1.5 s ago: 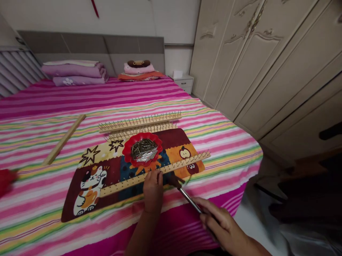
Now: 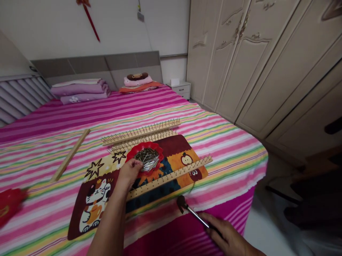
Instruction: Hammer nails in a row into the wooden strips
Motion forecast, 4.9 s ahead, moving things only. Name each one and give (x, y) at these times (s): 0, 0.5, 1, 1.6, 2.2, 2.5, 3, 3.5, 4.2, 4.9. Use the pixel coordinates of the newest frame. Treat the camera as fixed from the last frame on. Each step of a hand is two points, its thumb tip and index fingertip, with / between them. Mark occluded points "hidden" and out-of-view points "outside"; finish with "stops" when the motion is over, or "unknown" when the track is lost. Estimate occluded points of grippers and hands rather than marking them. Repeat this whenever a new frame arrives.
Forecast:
claw hammer with black grip: (200, 219) (200, 220) (200, 221) (200, 222) (201, 223) (201, 220) (181, 200) (200, 223) stops
metal nail: (143, 164) (142, 201) (147, 192) (152, 182) (156, 180) (156, 181) (159, 182) (155, 182) hidden hidden
left hand: (143, 162)/(142, 165) (135, 212)/(136, 217) (139, 231)/(142, 231) (154, 185)/(152, 184) (157, 182)/(156, 182) (158, 183)/(158, 183) (158, 185)/(160, 183) (155, 185)/(156, 183) (151, 165)/(152, 167) (141, 181)/(140, 179)
right hand: (209, 228)/(196, 214) (209, 229)/(196, 216) (208, 231)/(197, 217) (207, 231)/(196, 218) (207, 232)/(196, 220) (206, 228)/(196, 215) (184, 205)/(175, 192) (208, 232)/(193, 217) stops

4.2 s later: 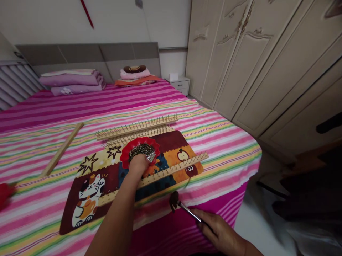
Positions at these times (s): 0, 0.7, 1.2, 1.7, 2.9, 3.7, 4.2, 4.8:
claw hammer with black grip: (195, 216) (193, 216) (193, 217) (193, 218) (171, 199) (194, 217) stops
metal nail: hidden (135, 176) (143, 181) (146, 180) (147, 180) hidden hidden hidden
left hand: (146, 161)/(147, 163) (135, 177)/(135, 175) (144, 183)/(143, 180) (148, 181)/(146, 179) (147, 181)/(149, 181) (141, 179)/(143, 176) (146, 162)/(147, 163) (139, 161)/(140, 162)
right hand: (199, 223)/(187, 212) (200, 224)/(187, 211) (198, 226)/(187, 213) (199, 226)/(187, 212) (173, 201)/(165, 190) (200, 224)/(188, 211) (202, 222)/(189, 211) (201, 222)/(190, 210)

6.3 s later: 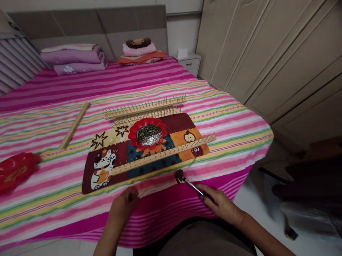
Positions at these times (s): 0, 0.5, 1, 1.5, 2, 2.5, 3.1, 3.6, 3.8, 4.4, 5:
claw hammer with black grip: (197, 190) (197, 190) (197, 190) (197, 189) (172, 171) (190, 187) (195, 189) stops
metal nail: (142, 193) (142, 184) (147, 159) (148, 159) (149, 159) (148, 159) hidden hidden hidden hidden hidden
metal nail: hidden hidden hidden hidden hidden hidden hidden hidden (145, 140) (138, 164) (142, 161)
left hand: (136, 198)/(136, 198) (142, 188)/(142, 191) (147, 159)/(145, 160) (148, 159)/(148, 160) (149, 161)/(150, 160) (148, 162)/(148, 160) (151, 140)/(152, 142) (149, 139)/(148, 141) (148, 141)/(144, 139) (137, 168)/(136, 164) (141, 161)/(139, 160)
right hand: (202, 195)/(193, 186) (202, 196)/(193, 187) (202, 195)/(193, 187) (202, 195)/(193, 187) (174, 174)/(165, 163) (196, 193)/(183, 181) (200, 194)/(189, 186) stops

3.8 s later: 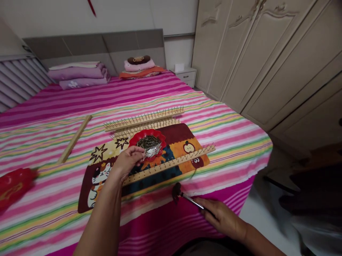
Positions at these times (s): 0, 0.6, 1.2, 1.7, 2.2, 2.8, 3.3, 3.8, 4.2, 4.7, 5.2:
claw hammer with black grip: (197, 204) (196, 205) (197, 205) (196, 205) (167, 191) (195, 208) stops
metal nail: (145, 153) (138, 179) (141, 174) (143, 173) (143, 174) hidden hidden hidden hidden hidden hidden
metal nail: hidden hidden hidden hidden hidden hidden hidden hidden (139, 156) (130, 179) (136, 175)
left hand: (148, 154)/(144, 152) (137, 184)/(136, 178) (141, 174)/(139, 174) (143, 175)/(143, 175) (143, 176)/(145, 175) (141, 175)/(142, 173) (151, 153)/(152, 154) (148, 152)/(149, 153) (138, 159)/(138, 155) (130, 178)/(126, 177) (137, 175)/(135, 176)
right hand: (203, 210)/(190, 200) (203, 211)/(191, 201) (203, 211)/(192, 201) (202, 212)/(191, 201) (170, 193)/(159, 183) (201, 215)/(188, 204) (202, 212)/(191, 203) (203, 211)/(190, 203) (201, 213)/(189, 203) stops

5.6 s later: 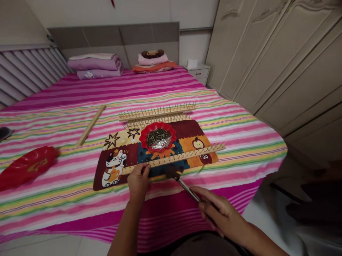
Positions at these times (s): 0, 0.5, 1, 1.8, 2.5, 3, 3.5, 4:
claw hammer with black grip: (196, 197) (172, 183) (204, 199) (203, 199) (203, 200) (202, 200) (202, 200) (176, 186)
metal nail: hidden hidden hidden hidden (143, 157) (142, 164) stops
left hand: (148, 166)/(149, 166) (147, 167)/(149, 166) (147, 155)/(148, 154) (160, 145)/(162, 147) (142, 160)/(142, 155) (143, 165)/(140, 163) (146, 164)/(143, 164) (144, 166)/(145, 167)
right hand: (199, 202)/(188, 189) (173, 184)/(161, 175) (209, 206)/(197, 195) (209, 204)/(197, 194) (208, 205)/(196, 195) (208, 205)/(197, 195) (208, 206)/(197, 196) (176, 186)/(168, 177)

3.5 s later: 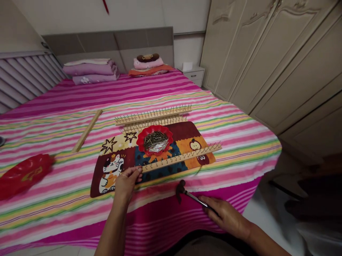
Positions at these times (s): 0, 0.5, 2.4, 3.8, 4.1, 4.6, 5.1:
claw hammer with black grip: (201, 201) (173, 189) (202, 201) (197, 203) (171, 192) (170, 197) (200, 200)
right hand: (207, 207)/(196, 198) (173, 189)/(165, 180) (209, 206)/(197, 201) (201, 210)/(191, 199) (171, 194)/(163, 182) (174, 198)/(160, 188) (208, 205)/(196, 197)

